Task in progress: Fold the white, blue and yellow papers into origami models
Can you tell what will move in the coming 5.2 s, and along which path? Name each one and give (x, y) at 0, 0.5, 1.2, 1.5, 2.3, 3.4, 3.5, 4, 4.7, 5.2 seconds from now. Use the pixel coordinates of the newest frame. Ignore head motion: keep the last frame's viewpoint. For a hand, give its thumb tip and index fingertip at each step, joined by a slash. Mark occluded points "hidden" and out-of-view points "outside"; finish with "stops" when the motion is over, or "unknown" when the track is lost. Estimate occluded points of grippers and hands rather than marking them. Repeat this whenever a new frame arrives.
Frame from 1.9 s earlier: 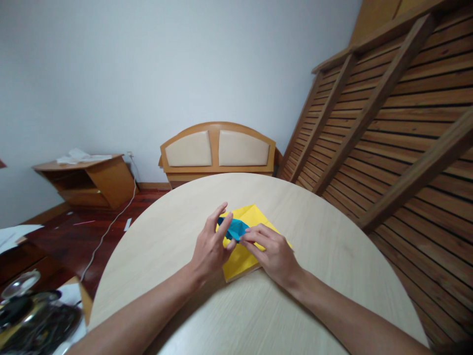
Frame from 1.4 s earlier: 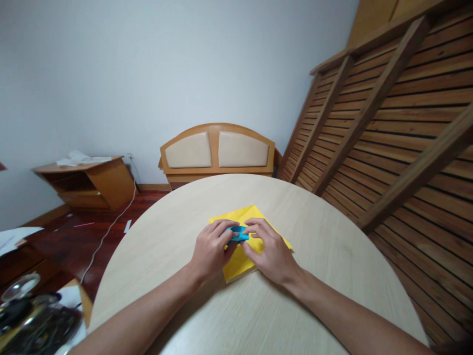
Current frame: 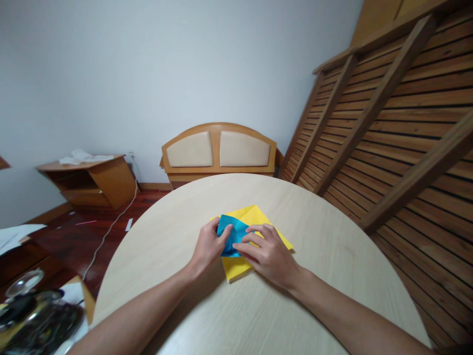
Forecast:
blue paper sheet: (235, 236) (235, 236) (236, 234) (234, 231) (233, 232) (248, 242) (249, 241) (248, 241) (247, 235) (246, 227)
left hand: (233, 225)/(230, 230) (233, 224)/(229, 231) (234, 222)/(236, 232) (235, 223)/(235, 232) (228, 224)/(230, 222) (234, 234)/(240, 224) (230, 227)/(239, 221) (235, 228)/(244, 220) (230, 226)/(235, 216) (231, 221)/(230, 234)
right hand: (241, 250)/(234, 249) (239, 250)/(240, 253) (249, 241)/(244, 241) (250, 251)/(238, 250) (256, 256)/(252, 255) (260, 226)/(258, 225) (260, 226)/(259, 225) (252, 245)/(242, 232) (261, 224)/(261, 228) (265, 211)/(264, 211)

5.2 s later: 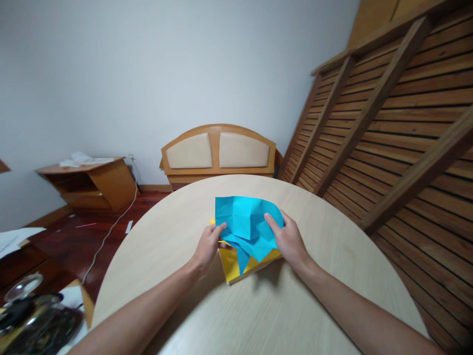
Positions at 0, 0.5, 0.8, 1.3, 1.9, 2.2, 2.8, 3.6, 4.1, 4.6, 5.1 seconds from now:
blue paper sheet: (245, 229) (239, 225) (243, 227) (240, 228) (245, 229) (252, 240) (254, 241) (172, 203) stops
yellow-topped paper stack: (248, 249) (248, 249) (248, 249) (248, 249) (248, 249) (248, 249) (224, 225) (152, 215) (150, 212) stops
left hand: (230, 223)/(229, 236) (226, 222)/(224, 233) (228, 222)/(224, 234) (223, 216)/(230, 223) (219, 215)/(221, 221) (227, 228)/(219, 213) (250, 252)/(252, 231) (194, 210)/(193, 208) (238, 226)/(239, 217) (236, 232)/(239, 221) unknown
right hand: (263, 213)/(263, 212) (246, 259)/(239, 246) (250, 252)/(243, 252) (257, 242)/(248, 239) (276, 231)/(266, 233) (286, 234)/(277, 238) (264, 241)/(258, 232) (257, 239)/(253, 227) (249, 226)/(249, 215) (248, 237)/(247, 220) (248, 236)/(247, 220)

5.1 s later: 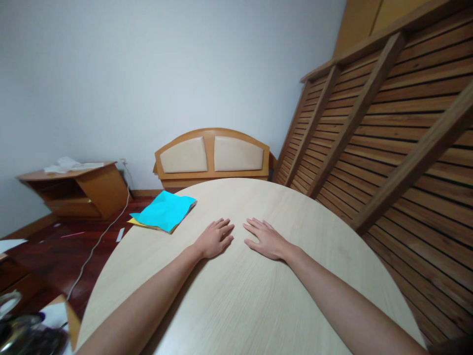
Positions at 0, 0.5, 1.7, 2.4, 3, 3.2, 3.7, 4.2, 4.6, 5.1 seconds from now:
blue paper sheet: (165, 210) (165, 210) (165, 210) (164, 211) (168, 211) (187, 211) (239, 224) (241, 234) (250, 242) (250, 250)

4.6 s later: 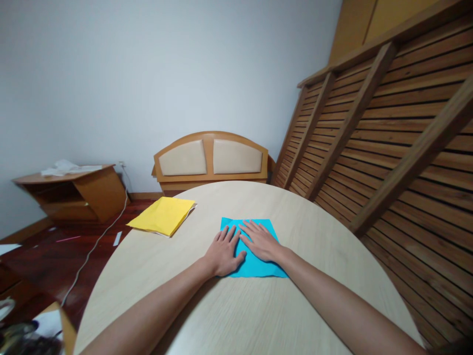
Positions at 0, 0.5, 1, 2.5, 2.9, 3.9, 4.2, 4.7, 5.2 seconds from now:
left hand: (247, 253)/(241, 232) (245, 245)/(242, 229) (235, 241)/(231, 225) (243, 269)/(246, 243) (242, 266)/(242, 241) (238, 281)/(239, 248) (237, 279)/(237, 246) (236, 284)/(237, 247) (222, 259)/(225, 259)
right hand: (240, 236)/(240, 225) (246, 242)/(247, 225) (245, 247)/(246, 226) (253, 257)/(251, 233) (254, 273)/(245, 240) (267, 280)/(256, 246) (266, 285)/(253, 250) (270, 266)/(267, 267) (269, 254)/(273, 260)

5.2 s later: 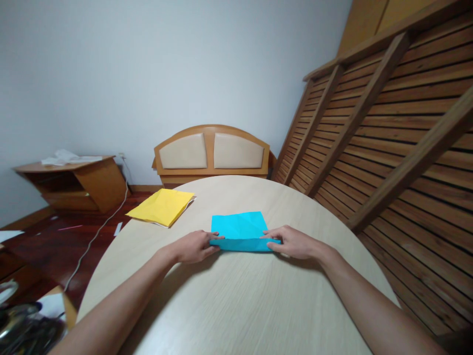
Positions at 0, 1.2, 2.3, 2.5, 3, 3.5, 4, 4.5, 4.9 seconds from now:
blue paper sheet: (240, 234) (241, 231) (251, 238) (248, 240) (251, 239) (249, 241) (248, 255) (242, 251) (242, 250)
left hand: (220, 249)/(224, 249) (218, 227)/(218, 228) (239, 250)/(237, 231) (239, 250)/(236, 231) (241, 250)/(237, 231) (242, 253)/(238, 239) (246, 264)/(251, 248) (236, 252)/(238, 241) (237, 262)/(241, 240)
right hand: (267, 246)/(271, 252) (264, 224)/(264, 226) (239, 244)/(239, 229) (249, 239)/(251, 223) (235, 249)/(236, 229) (256, 237)/(257, 221) (260, 239)/(257, 223) (251, 274)/(240, 249) (259, 282)/(245, 245)

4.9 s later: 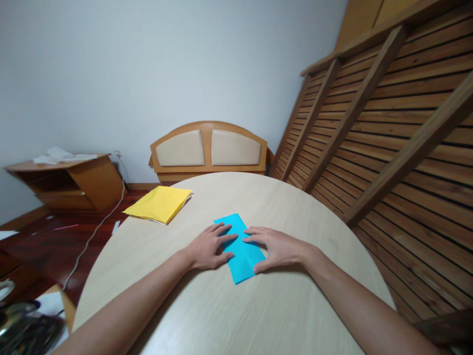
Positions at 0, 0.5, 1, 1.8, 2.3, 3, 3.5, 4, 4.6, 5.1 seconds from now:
blue paper sheet: (239, 246) (238, 243) (236, 239) (233, 236) (234, 235) (234, 231) (235, 226) (241, 225) (243, 233) (244, 243)
left hand: (233, 257)/(238, 235) (232, 254)/(236, 233) (230, 245)/(231, 229) (229, 243)/(234, 233) (229, 243)/(234, 232) (231, 244)/(234, 235) (225, 238)/(223, 243) (228, 235)/(228, 239) (230, 240)/(233, 227) (237, 250)/(242, 238)
right hand: (255, 276)/(242, 241) (259, 272)/(245, 237) (259, 267)/(245, 238) (257, 250)/(247, 241) (255, 252)/(245, 242) (257, 237)/(251, 238) (257, 233)/(250, 231) (253, 231)/(255, 229) (251, 232)/(247, 216) (245, 240)/(240, 223)

